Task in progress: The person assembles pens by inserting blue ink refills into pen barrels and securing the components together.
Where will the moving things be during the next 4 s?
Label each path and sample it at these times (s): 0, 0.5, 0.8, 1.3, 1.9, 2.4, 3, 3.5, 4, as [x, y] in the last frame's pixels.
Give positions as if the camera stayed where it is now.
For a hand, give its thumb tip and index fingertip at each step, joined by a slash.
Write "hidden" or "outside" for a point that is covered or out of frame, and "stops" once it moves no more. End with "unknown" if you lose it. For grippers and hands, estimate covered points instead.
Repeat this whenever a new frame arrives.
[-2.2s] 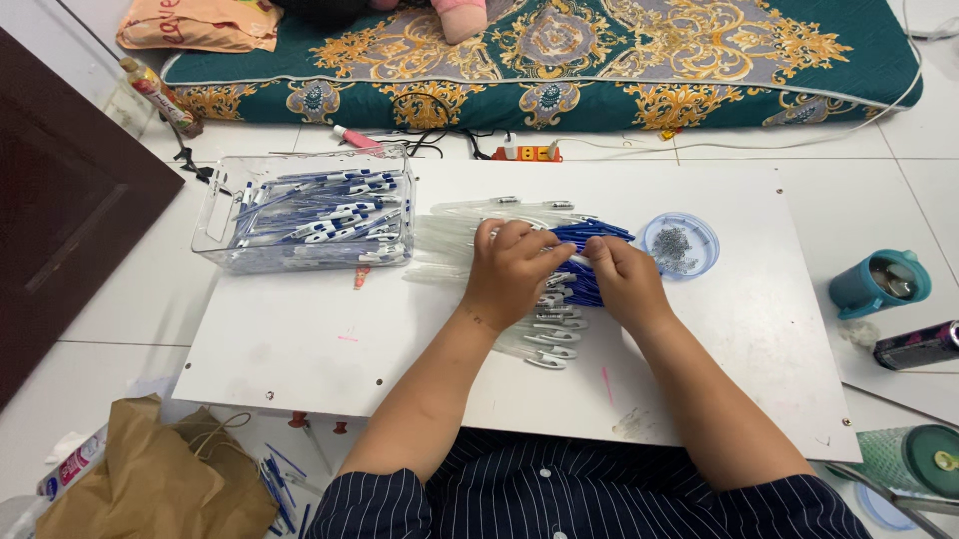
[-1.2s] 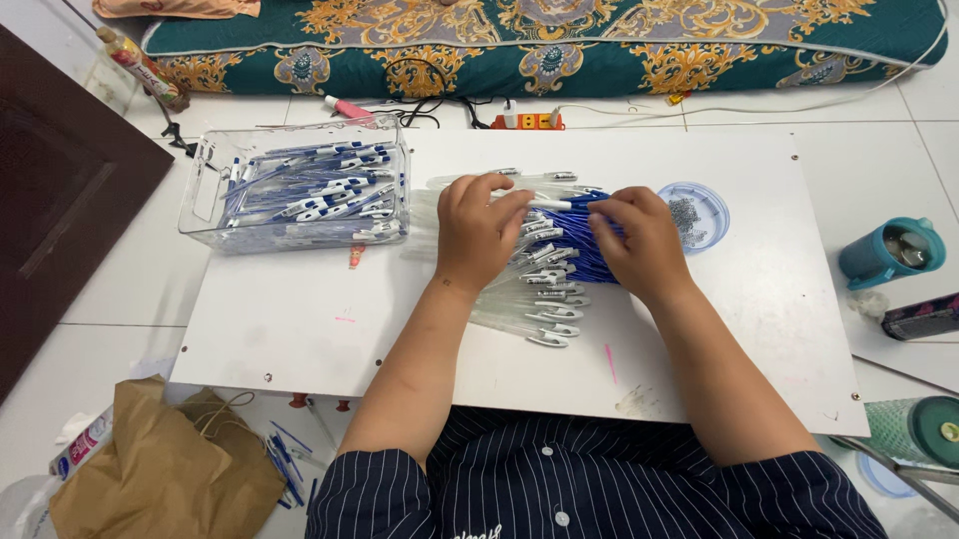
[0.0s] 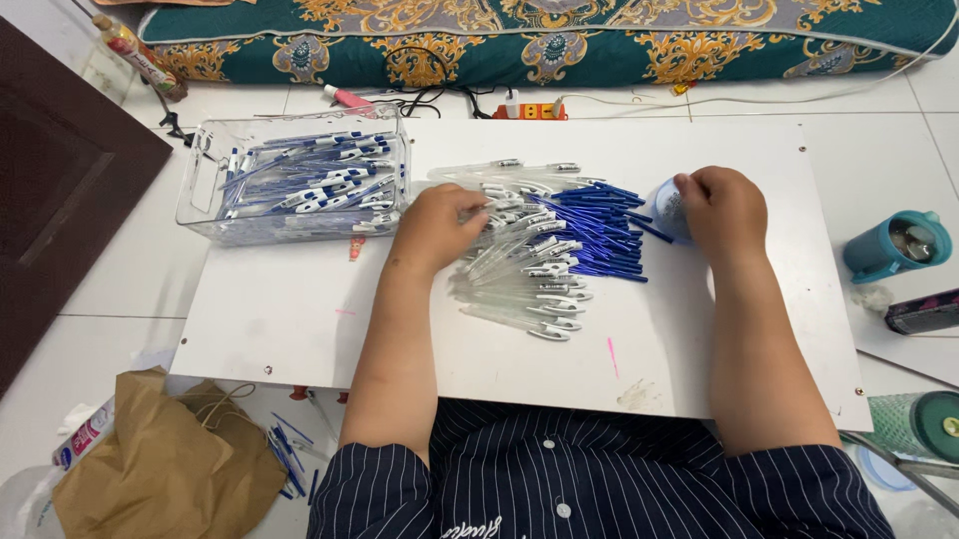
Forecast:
clear pen barrel with white clip: [482, 211] [516, 228] [502, 236] hidden hidden hidden hidden hidden hidden
left hand: [483, 216]/[487, 203] [523, 243]/[523, 219] [511, 255]/[512, 232] [450, 201]/[452, 183] [348, 193]/[352, 185] [560, 216]/[594, 187] [558, 226]/[568, 207] [554, 225]/[560, 217] [556, 223]/[559, 217]
right hand: [686, 176]/[687, 189] [669, 186]/[676, 187] [667, 188]/[674, 188] [679, 181]/[678, 188] [675, 193]/[674, 186] [595, 225]/[584, 217] [623, 202]/[616, 196] [624, 196]/[614, 212] [629, 192]/[626, 236]

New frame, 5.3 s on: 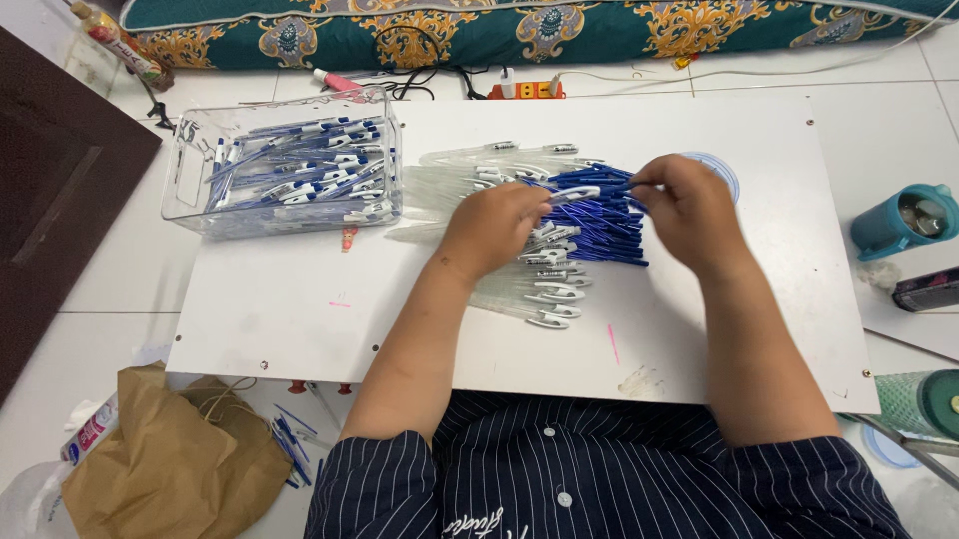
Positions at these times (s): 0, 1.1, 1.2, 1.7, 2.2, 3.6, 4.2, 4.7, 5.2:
clear pen barrel with white clip: [551, 196] [515, 186] [516, 185] [523, 189] [496, 175] [565, 199] [443, 215] [398, 249] [396, 261]
blue pen plunger: [617, 189] [678, 154] [652, 157] hidden hidden hidden hidden hidden hidden
thin blue ink refill: hidden [593, 168] [588, 167] [612, 165] [634, 164] hidden hidden hidden hidden
left hand: [543, 205]/[552, 206] [513, 194]/[518, 191] [515, 193]/[519, 182] [519, 196]/[527, 185] [497, 182]/[502, 167] [540, 192]/[568, 190] [455, 221]/[457, 209] [408, 255]/[405, 229] [322, 192]/[324, 170]
right hand: [641, 181]/[636, 176] [717, 141]/[702, 170] [681, 151]/[676, 158] [624, 193]/[632, 152] [670, 167]/[666, 161] [603, 178]/[591, 207] [696, 162]/[698, 160] [692, 165]/[693, 168] [689, 164]/[691, 168]

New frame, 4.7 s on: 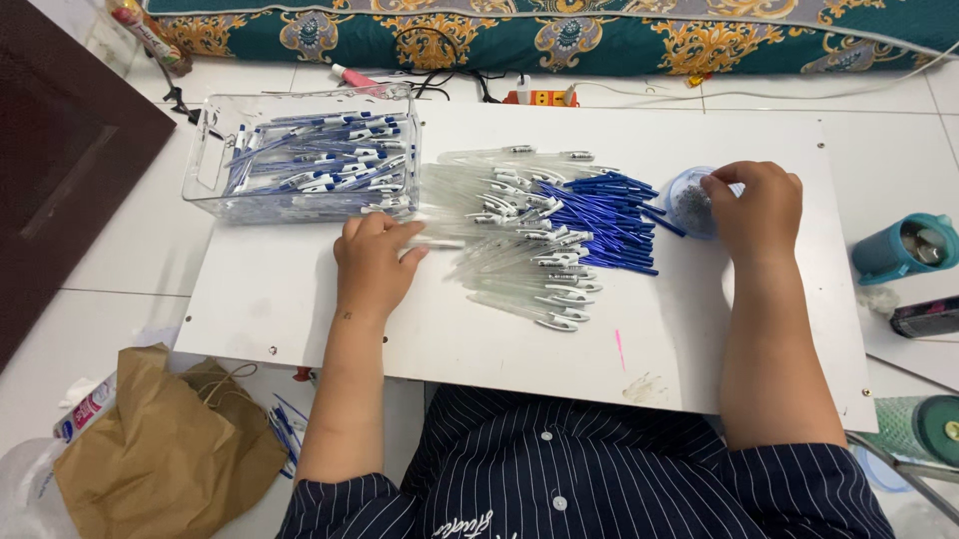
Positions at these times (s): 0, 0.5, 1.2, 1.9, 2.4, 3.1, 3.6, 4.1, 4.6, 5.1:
clear pen barrel with white clip: hidden hidden hidden hidden [315, 148] [583, 211] [584, 203] [556, 186] [535, 176] [551, 190]
thin blue ink refill: hidden hidden hidden hidden hidden hidden hidden hidden [606, 158] [627, 186]
left hand: [423, 250]/[422, 224] [343, 183]/[345, 161] [348, 173]/[335, 178] [312, 118]/[325, 146] [337, 150]/[330, 141] [606, 218]/[616, 177] [583, 210]/[584, 200] [558, 192]/[560, 185] [537, 179]/[537, 172] [553, 194]/[554, 184]
right hand: [709, 178]/[710, 181] [707, 177]/[708, 181] [704, 172]/[707, 181] [720, 163]/[715, 174] [711, 163]/[709, 176] [623, 208]/[628, 196] [646, 192]/[641, 200] [705, 161]/[687, 188] [712, 172]/[706, 181] [654, 195]/[661, 176]

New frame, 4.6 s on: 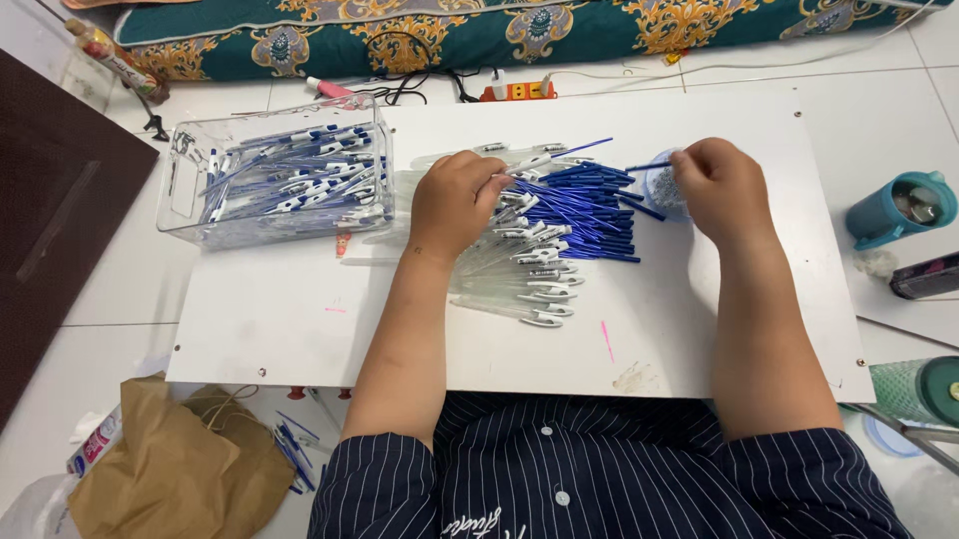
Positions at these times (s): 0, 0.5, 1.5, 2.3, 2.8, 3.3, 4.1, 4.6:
clear pen barrel with white clip: [506, 174] [523, 186] [547, 186] [493, 163] [424, 221] [381, 256] stops
thin blue ink refill: [572, 150] [596, 176] hidden hidden hidden hidden hidden hidden
left hand: [505, 177]/[505, 170] [523, 191]/[523, 181] [539, 183]/[557, 176] [496, 168]/[515, 153] [429, 231]/[437, 216] [388, 264]/[397, 249] [306, 183]/[312, 176] [312, 169]/[311, 164]
right hand: [684, 153]/[680, 162] [625, 182]/[631, 162] [619, 155]/[595, 182] [658, 152]/[659, 152] [666, 167]/[669, 168] [670, 158]/[672, 164] [673, 165]/[672, 165] [669, 157]/[669, 158]

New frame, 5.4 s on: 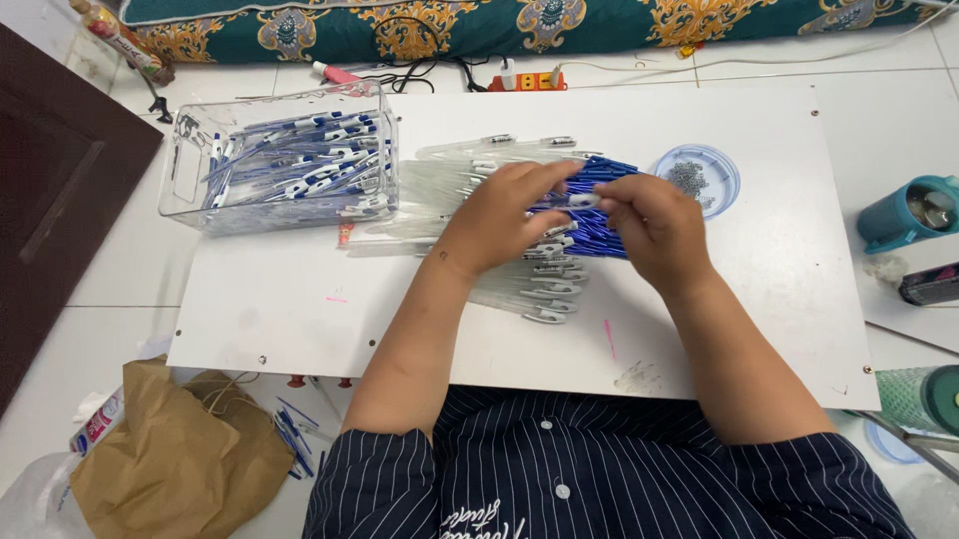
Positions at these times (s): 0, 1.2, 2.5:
clear pen barrel with white clip: [557, 204] [504, 173] [496, 147]
left hand: [566, 221]/[583, 166] [513, 180]/[520, 165] [488, 153]/[511, 152]
right hand: [603, 196]/[595, 188] [665, 147]/[658, 155] [617, 166]/[614, 173]

